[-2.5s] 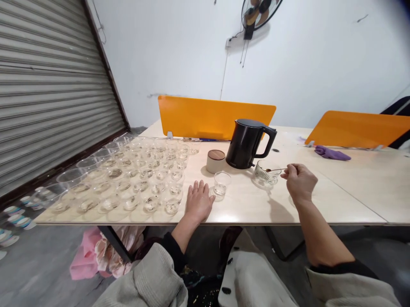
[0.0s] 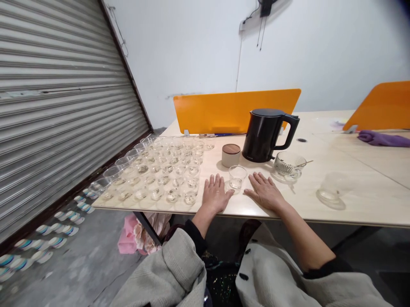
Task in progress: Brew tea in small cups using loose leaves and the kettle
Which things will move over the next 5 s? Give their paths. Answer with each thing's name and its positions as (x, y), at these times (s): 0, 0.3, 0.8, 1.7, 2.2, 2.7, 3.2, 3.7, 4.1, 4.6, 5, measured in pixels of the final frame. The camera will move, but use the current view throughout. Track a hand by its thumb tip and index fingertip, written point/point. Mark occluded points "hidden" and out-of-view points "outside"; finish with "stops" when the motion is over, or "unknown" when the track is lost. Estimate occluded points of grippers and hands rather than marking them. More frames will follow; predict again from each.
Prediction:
clear plastic cup: (237, 177) (237, 177) (237, 177) (237, 177) (237, 177) (237, 177) (237, 177) (237, 177) (236, 175) (217, 136) (211, 142)

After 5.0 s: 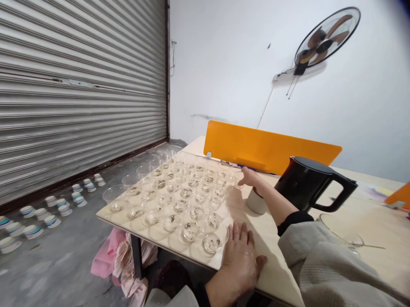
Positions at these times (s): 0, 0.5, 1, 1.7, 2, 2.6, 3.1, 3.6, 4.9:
clear plastic cup: outside outside outside outside outside outside outside (269, 234) (273, 232)
left hand: (268, 255)/(250, 230) (265, 257)/(253, 231) (269, 257)/(252, 232) (261, 259)/(249, 236) (257, 260)/(248, 237) (259, 259)/(248, 237) (261, 259)/(249, 235) stops
right hand: (237, 182)/(240, 173) (234, 184)/(237, 172) (237, 183)/(237, 166) outside outside outside outside (276, 235)/(275, 240) (256, 193)/(261, 183)

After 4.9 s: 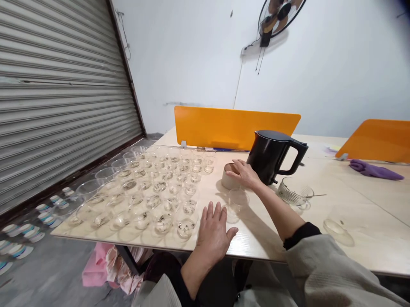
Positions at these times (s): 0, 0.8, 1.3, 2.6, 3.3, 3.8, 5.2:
long gold spoon: (311, 196) (311, 196) (311, 196) (311, 196) (306, 216) (260, 234) (263, 218)
beige ceramic tea canister: (230, 178) (272, 209) (238, 231) (239, 229) stops
round wooden lid: (233, 169) (279, 198) (243, 224) (278, 226) stops
left hand: (236, 227)/(225, 208) (236, 228)/(230, 210) (250, 248)/(235, 208) stops
right hand: (227, 171)/(232, 161) (268, 200)/(272, 185) (238, 231)/(238, 205) (314, 204)/(325, 199) (335, 227)/(328, 222) (269, 241)/(258, 237) (281, 210)/(277, 213)

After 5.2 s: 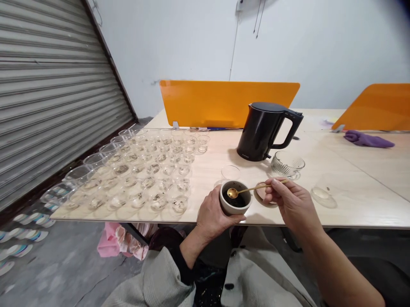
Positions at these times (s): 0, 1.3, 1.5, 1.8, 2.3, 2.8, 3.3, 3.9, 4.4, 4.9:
long gold spoon: (253, 188) (245, 172) (250, 169) (293, 160) (298, 166) (301, 167) stops
beige ceramic tea canister: (234, 200) (236, 200) (235, 200) (235, 200) (234, 201) (235, 199) (236, 199) (229, 202) (230, 202) (252, 153)
round wooden lid: (263, 195) (263, 195) (263, 195) (263, 195) (263, 195) (263, 195) (271, 189) (228, 197) (231, 197) (261, 141)
left hand: (243, 217)/(226, 184) (243, 216)/(226, 185) (243, 216)/(226, 184) (242, 216)/(226, 184) (243, 215)/(226, 185) (243, 216)/(226, 185) (244, 217)/(226, 185) (242, 211)/(227, 188) (244, 217)/(228, 185) (246, 222)/(235, 198)
right hand: (271, 179)/(267, 183) (256, 168)/(254, 169) (263, 167)/(259, 167) (310, 159)/(305, 160) (312, 160)/(307, 164) (295, 184)/(301, 175) (264, 191)/(265, 176) (226, 205)/(217, 182) (227, 206)/(222, 180) (250, 147)/(255, 128)

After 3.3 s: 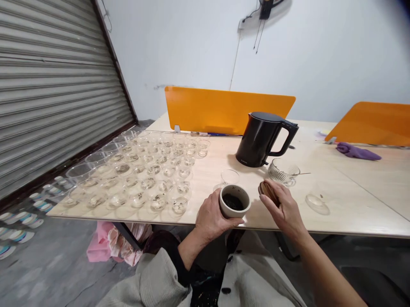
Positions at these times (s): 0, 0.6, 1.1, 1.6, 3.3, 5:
beige ceramic tea canister: (234, 203) (228, 206) (229, 206) (250, 158) (226, 159) (226, 159)
round wooden lid: (268, 194) (228, 199) (230, 199) (259, 148) (228, 151) (228, 151)
black electric kettle: (259, 139) (259, 139) (259, 139) (259, 139) (260, 140) (300, 210)
left hand: (242, 221)/(226, 189) (240, 215)/(226, 191) (242, 220)/(227, 189) (244, 225)/(234, 202) (241, 225)/(235, 206) (289, 256)/(274, 203)
right hand: (261, 196)/(263, 181) (225, 207)/(217, 185) (226, 208)/(222, 183) (249, 153)/(254, 136) (280, 128)/(285, 132) (324, 161)/(338, 162)

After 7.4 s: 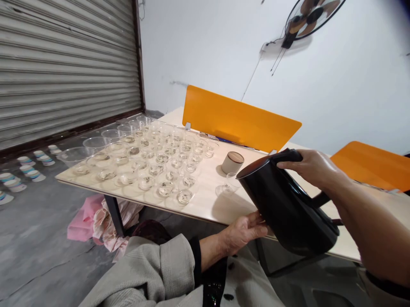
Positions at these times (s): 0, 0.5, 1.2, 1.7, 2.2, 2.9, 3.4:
left hand: (274, 231)/(277, 210) (271, 228)/(274, 210) (269, 227)/(274, 210) (269, 227)/(275, 210) (268, 223)/(272, 207) (269, 225)/(272, 209) (273, 227)/(268, 198)
right hand: (276, 162)/(281, 163) (272, 161)/(279, 163) (271, 160)/(279, 163) (269, 160)/(276, 162) (267, 158)/(279, 162) (265, 170)/(260, 161) unknown

